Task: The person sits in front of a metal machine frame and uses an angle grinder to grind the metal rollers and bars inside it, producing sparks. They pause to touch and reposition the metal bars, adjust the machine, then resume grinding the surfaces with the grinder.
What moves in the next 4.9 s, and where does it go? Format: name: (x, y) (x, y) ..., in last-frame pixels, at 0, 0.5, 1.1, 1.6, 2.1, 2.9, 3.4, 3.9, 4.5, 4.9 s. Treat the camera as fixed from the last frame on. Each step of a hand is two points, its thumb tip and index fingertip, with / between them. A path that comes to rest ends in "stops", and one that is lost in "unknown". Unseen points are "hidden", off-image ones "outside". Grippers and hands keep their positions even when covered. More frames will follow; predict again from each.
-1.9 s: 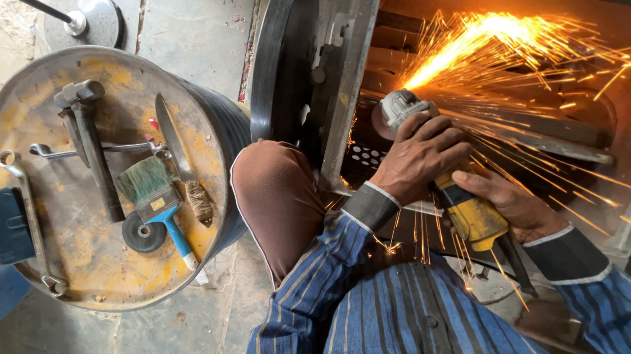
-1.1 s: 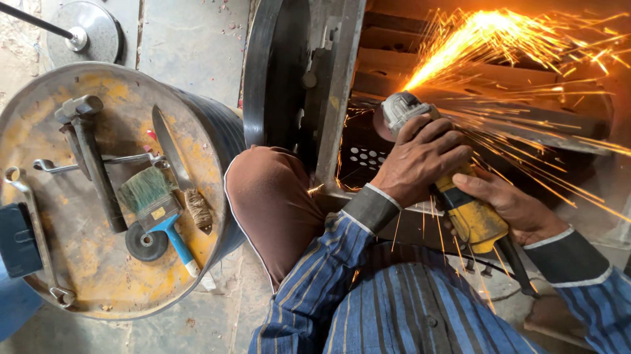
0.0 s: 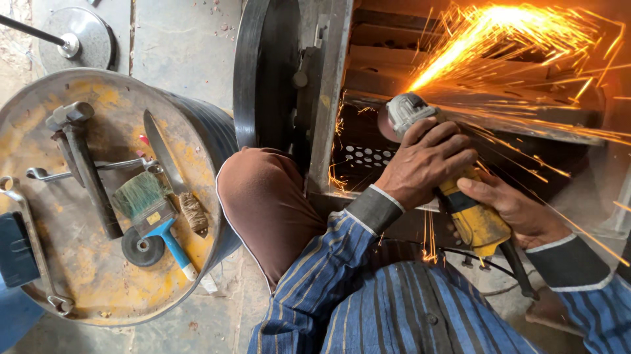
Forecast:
yellow angle grinder: (453, 183) (456, 185) (459, 190) (467, 195) (469, 196) (476, 200) (477, 203) (480, 204) (484, 207) (487, 210)
left hand: (447, 172)/(474, 153) (451, 174)/(477, 156) (453, 180)/(481, 163) (467, 185)/(491, 167) (466, 189)/(494, 169) (476, 191)/(503, 176) (477, 197)/(505, 179) (477, 196)/(509, 180) (487, 199)/(513, 185) (485, 203)/(517, 189)
right hand: (467, 183)/(450, 174) (468, 186)/(450, 180) (473, 191)/(458, 181) (478, 197)/(463, 183) (481, 200)/(466, 188) (488, 205)/(475, 191) (490, 209)/(476, 192) (490, 209)/(475, 197) (494, 213)/(480, 201) (497, 216)/(485, 202)

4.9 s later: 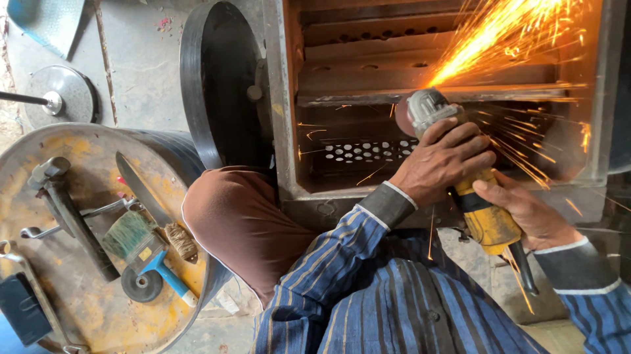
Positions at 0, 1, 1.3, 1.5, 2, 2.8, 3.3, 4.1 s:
yellow angle grinder: (468, 181) (476, 182) (480, 180) (482, 182) (488, 185) (498, 188) (505, 189) (518, 188)
left hand: (464, 175)/(491, 155) (472, 175)/(502, 157) (469, 178)/(504, 155) (473, 175)/(509, 157) (484, 180)/(518, 160) (495, 181)/(532, 165) (505, 182)/(538, 168) (514, 182)/(555, 171)
right hand: (480, 186)/(469, 173) (486, 186)/(473, 175) (488, 186)/(474, 176) (492, 188)/(478, 178) (496, 192)/(483, 184) (508, 194)/(493, 182) (516, 196)/(502, 183) (532, 201)/(521, 186)

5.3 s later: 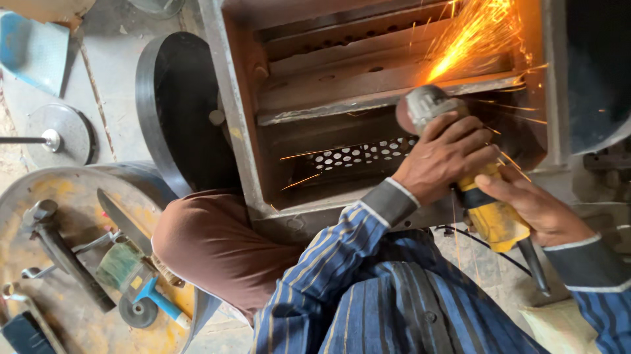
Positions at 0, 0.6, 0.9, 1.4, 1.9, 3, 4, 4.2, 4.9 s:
yellow angle grinder: (470, 176) (455, 177) (464, 177) (470, 181) (478, 179) (493, 180) (393, 148) (378, 145) (356, 144)
left hand: (464, 171)/(493, 152) (453, 170)/(474, 151) (454, 177)/(483, 150) (468, 173)/(498, 151) (475, 170)/(504, 148) (496, 173)/(524, 155) (388, 144)/(395, 122) (376, 137)/(378, 114) (346, 139)/(352, 113)
right hand: (490, 185)/(473, 173) (470, 181)/(457, 174) (480, 180)/(468, 176) (484, 183)/(473, 170) (488, 183)/(476, 177) (505, 182)/(495, 178) (404, 147)/(394, 145) (390, 142)/(380, 136) (364, 139)/(358, 142)

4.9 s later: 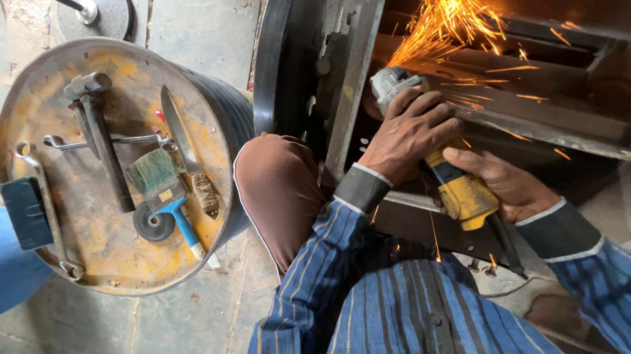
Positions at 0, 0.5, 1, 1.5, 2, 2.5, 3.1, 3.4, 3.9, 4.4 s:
yellow angle grinder: (440, 153) (442, 157) (450, 159) (454, 165) (459, 170) (464, 172) (465, 176) (465, 178) (467, 183) (467, 188)
left hand: (433, 144)/(456, 122) (440, 149)/(458, 128) (451, 149)/(465, 129) (453, 154)/(471, 136) (456, 161)/(478, 141) (459, 166)/(482, 148) (463, 176)/(483, 154) (467, 171)/(491, 153) (461, 176)/(493, 160) (459, 179)/(494, 161)
right hand: (452, 152)/(435, 151) (453, 154)/(434, 155) (466, 158)/(447, 159) (473, 163)/(454, 149) (477, 168)/(458, 154) (480, 171)/(462, 162) (483, 177)/(463, 166) (480, 181)/(463, 172) (480, 185)/(462, 178) (482, 190)/(466, 175)

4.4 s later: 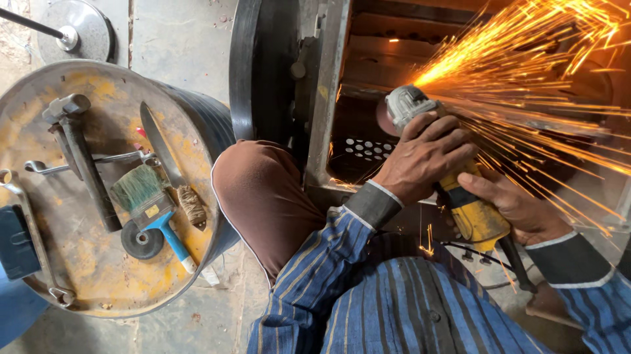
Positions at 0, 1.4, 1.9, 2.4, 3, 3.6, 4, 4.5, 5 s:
yellow angle grinder: (453, 177) (461, 181) (464, 184) (466, 187) (468, 188) (470, 189) (472, 192) (475, 194) (477, 194)
left hand: (444, 169)/(474, 148) (456, 172)/(484, 154) (458, 175)/(488, 158) (461, 179)/(491, 160) (467, 180)/(494, 162) (472, 182)/(499, 163) (475, 183)/(502, 164) (475, 187)/(505, 167) (478, 187)/(507, 168)
right hand: (467, 178)/(451, 165) (475, 185)/(460, 175) (477, 188)/(465, 171) (479, 190)/(467, 180) (481, 192)/(468, 176) (484, 194)/(471, 175) (486, 196)/(470, 189) (486, 198)/(475, 181) (490, 202)/(477, 190)

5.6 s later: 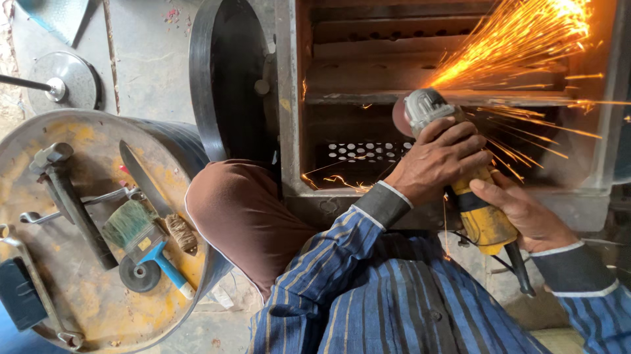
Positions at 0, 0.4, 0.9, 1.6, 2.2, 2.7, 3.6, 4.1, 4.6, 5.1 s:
yellow angle grinder: (464, 181) (468, 184) (471, 185) (481, 188) (512, 188) (508, 186) (508, 175) (488, 166) (465, 152) (450, 122)
left hand: (466, 172)/(489, 153) (457, 202)/(488, 157) (460, 183)/(494, 159) (486, 183)/(513, 161) (508, 183)/(548, 170) (514, 195)/(543, 189) (214, 72)/(177, 46) (207, 109)/(177, 88) (197, 82)/(167, 52) (421, 197)/(424, 117)
right hand: (477, 185)/(466, 171) (479, 189)/(464, 180) (484, 192)/(473, 174) (494, 194)/(481, 174) (522, 198)/(512, 182) (505, 208)/(505, 177) (492, 209)/(478, 186) (469, 200)/(456, 169) (440, 180)/(432, 162) (417, 143)/(434, 123)

